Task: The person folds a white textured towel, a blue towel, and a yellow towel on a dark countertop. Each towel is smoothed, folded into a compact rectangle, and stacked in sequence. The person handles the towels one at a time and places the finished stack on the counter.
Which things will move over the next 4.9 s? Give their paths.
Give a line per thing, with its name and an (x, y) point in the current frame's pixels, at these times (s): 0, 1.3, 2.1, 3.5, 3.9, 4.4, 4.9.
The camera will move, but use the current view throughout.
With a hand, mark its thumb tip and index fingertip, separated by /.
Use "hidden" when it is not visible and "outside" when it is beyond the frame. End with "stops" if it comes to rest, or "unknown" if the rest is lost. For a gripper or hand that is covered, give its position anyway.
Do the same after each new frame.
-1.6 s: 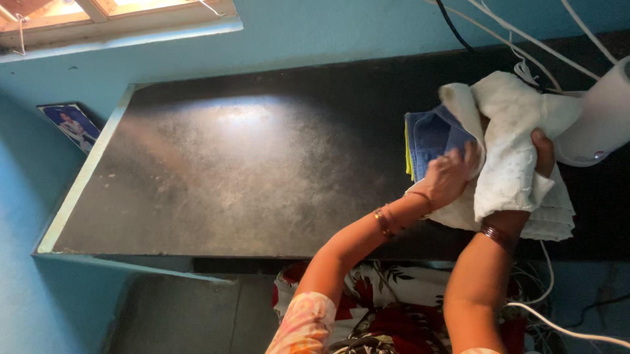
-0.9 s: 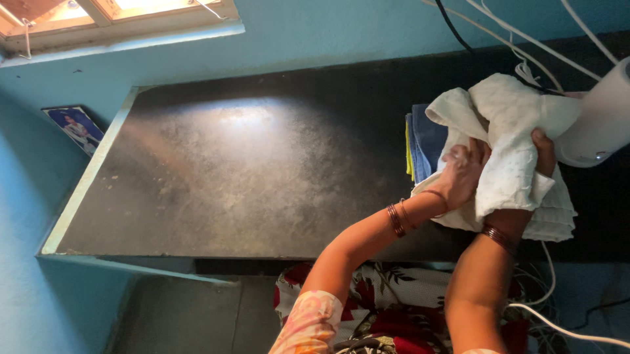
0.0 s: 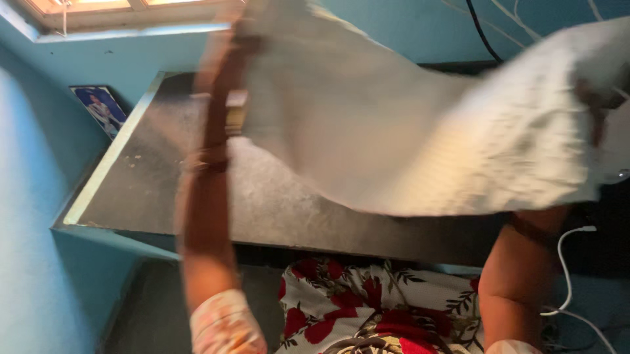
white textured towel: (413, 133) (242, 156) (292, 170) stops
blue towel: hidden (487, 155) (486, 172) stops
yellow towel: hidden (521, 194) (536, 194) stops
left hand: (246, 40)/(258, 14) (337, 173)/(341, 149) (419, 263)/(425, 218) (282, 147)/(276, 130) (285, 147)/(279, 131) (313, 201)/(313, 191) outside
right hand: (560, 118)/(567, 100) (533, 144)/(562, 125) (405, 159)/(417, 140) (303, 142)/(315, 118) (391, 137)/(413, 120) (405, 141)/(422, 121) (403, 139)/(413, 119)

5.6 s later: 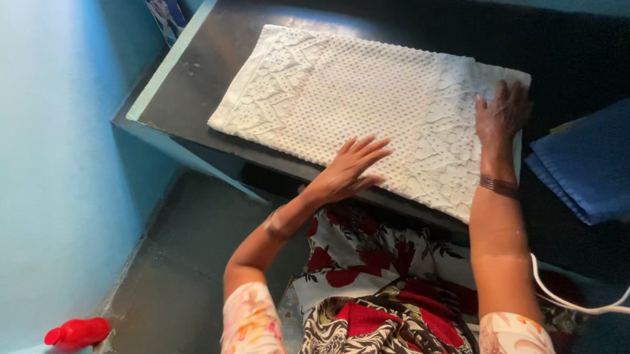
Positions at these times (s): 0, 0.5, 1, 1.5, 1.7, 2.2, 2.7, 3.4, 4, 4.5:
white textured towel: (366, 110) (366, 110) (366, 110) (366, 110) (366, 110) (366, 110) (366, 110) (368, 133) stops
left hand: (379, 181)/(385, 153) (349, 98)/(343, 77) (304, 67)/(290, 50) (305, 69)/(291, 53) (303, 69)/(289, 52) (303, 69)/(290, 53) (288, 68)/(273, 53) (349, 96)/(337, 77) (421, 117)/(418, 91) (422, 114)/(419, 90)
right hand: (476, 101)/(501, 83) (483, 100)/(501, 86) (488, 102)/(507, 85) (399, 97)/(423, 68) (325, 116)/(343, 89) (477, 96)/(504, 75) (482, 106)/(506, 89) (506, 106)/(526, 111) (494, 128)/(510, 126) (494, 124)/(512, 123)

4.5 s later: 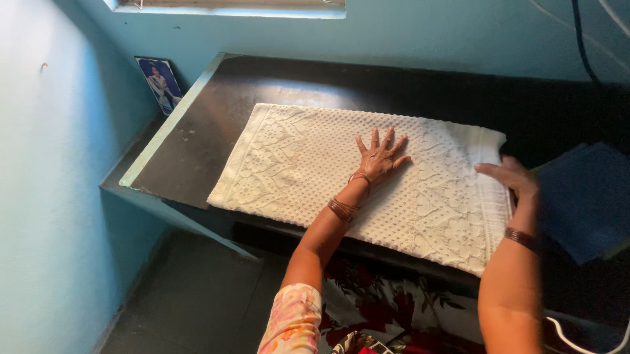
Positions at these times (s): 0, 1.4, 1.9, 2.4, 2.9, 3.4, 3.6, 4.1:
white textured towel: (359, 180) (328, 162) (331, 165) (332, 165) (319, 153) (293, 153) stops
left hand: (410, 159)/(406, 137) (396, 158)/(396, 127) (394, 166)/(391, 125) (392, 165)/(392, 142) (293, 109)/(301, 82) (270, 156)/(250, 140) (269, 158)/(253, 144) (220, 178)/(212, 176)
right hand: (476, 167)/(492, 165) (421, 147)/(427, 115) (445, 140)/(451, 133) (446, 141)/(451, 137) (447, 140)/(451, 137) stops

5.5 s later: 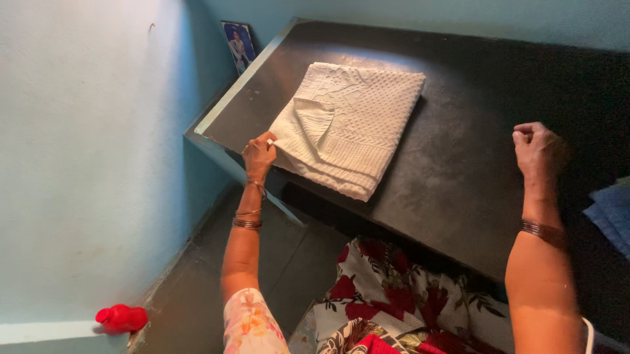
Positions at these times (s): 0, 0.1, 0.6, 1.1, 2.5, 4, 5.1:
white textured towel: (346, 126) (347, 125) (348, 125) (346, 125) (316, 107) (282, 94) (282, 94)
blue towel: (612, 216) (612, 216) (612, 216) (612, 216) (612, 216) outside (495, 120)
yellow towel: outside outside outside outside outside outside (454, 145)
left hand: (270, 144)/(273, 134) (273, 133)/(273, 123) (287, 145)/(275, 132) (267, 138)/(260, 122) (311, 146)/(316, 117) (456, 139)/(457, 128) (448, 119)/(453, 100)
right hand: (519, 132)/(522, 133) (519, 131)/(523, 132) (519, 131)/(524, 131) (522, 132)/(525, 133) (516, 132)/(521, 132) outside (459, 138)/(472, 130)

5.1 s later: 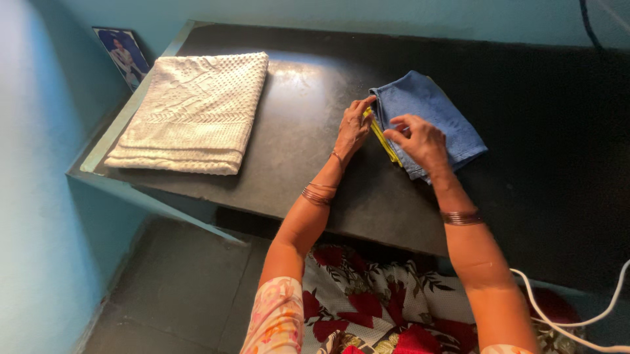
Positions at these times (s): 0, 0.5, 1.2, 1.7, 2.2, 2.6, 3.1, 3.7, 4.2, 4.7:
blue towel: (428, 123) (424, 121) (427, 122) (428, 123) (409, 127) (352, 129) (366, 136) (375, 141) (386, 146) (386, 150)
yellow towel: (384, 141) (385, 145) (385, 145) (385, 145) (385, 145) (388, 108) (473, 121) (550, 130) stops
left hand: (372, 115)/(373, 96) (372, 119)/(365, 107) (380, 128)/(380, 101) (389, 122)/(376, 107) (376, 113)/(368, 98) (320, 99)/(305, 88) (346, 98)/(336, 85) (380, 115)/(375, 107) (391, 125)/(391, 122) (395, 139)/(393, 125)
right hand: (386, 133)/(395, 123) (384, 141)/(389, 124) (392, 130)/(393, 122) (393, 131)/(394, 125) (419, 105)/(417, 105) (408, 126)/(413, 111) (513, 110)/(518, 105) (437, 123)/(441, 116) (413, 111)/(398, 126) (406, 122)/(399, 126)

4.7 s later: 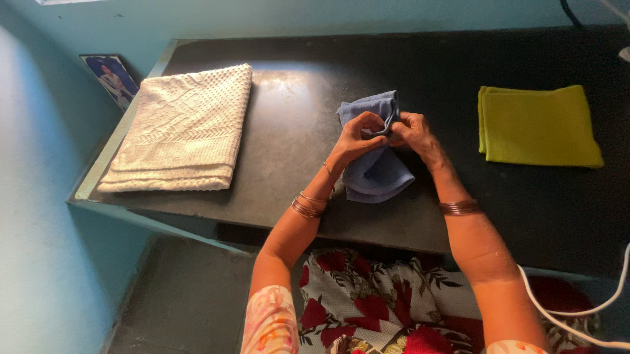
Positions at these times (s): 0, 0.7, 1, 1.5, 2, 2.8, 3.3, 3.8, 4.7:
blue towel: (376, 152) (371, 129) (382, 130) (388, 135) (388, 135) (385, 136) (385, 138) (386, 142) (384, 144)
left hand: (384, 140)/(381, 126) (336, 103)/(326, 98) (303, 105)/(292, 93) (366, 127)/(361, 105) (354, 121)/(344, 99) (304, 119)/(296, 128) (303, 119)/(296, 126) (302, 125)/(302, 122) (302, 105)/(298, 102)
right hand: (393, 122)/(387, 127) (421, 105)/(414, 103) (460, 99)/(466, 84) (383, 124)/(396, 101) (395, 123)/(416, 95) (335, 175)/(330, 158) (337, 161)/(325, 156) (342, 160)/(332, 148) (339, 170)/(326, 170)

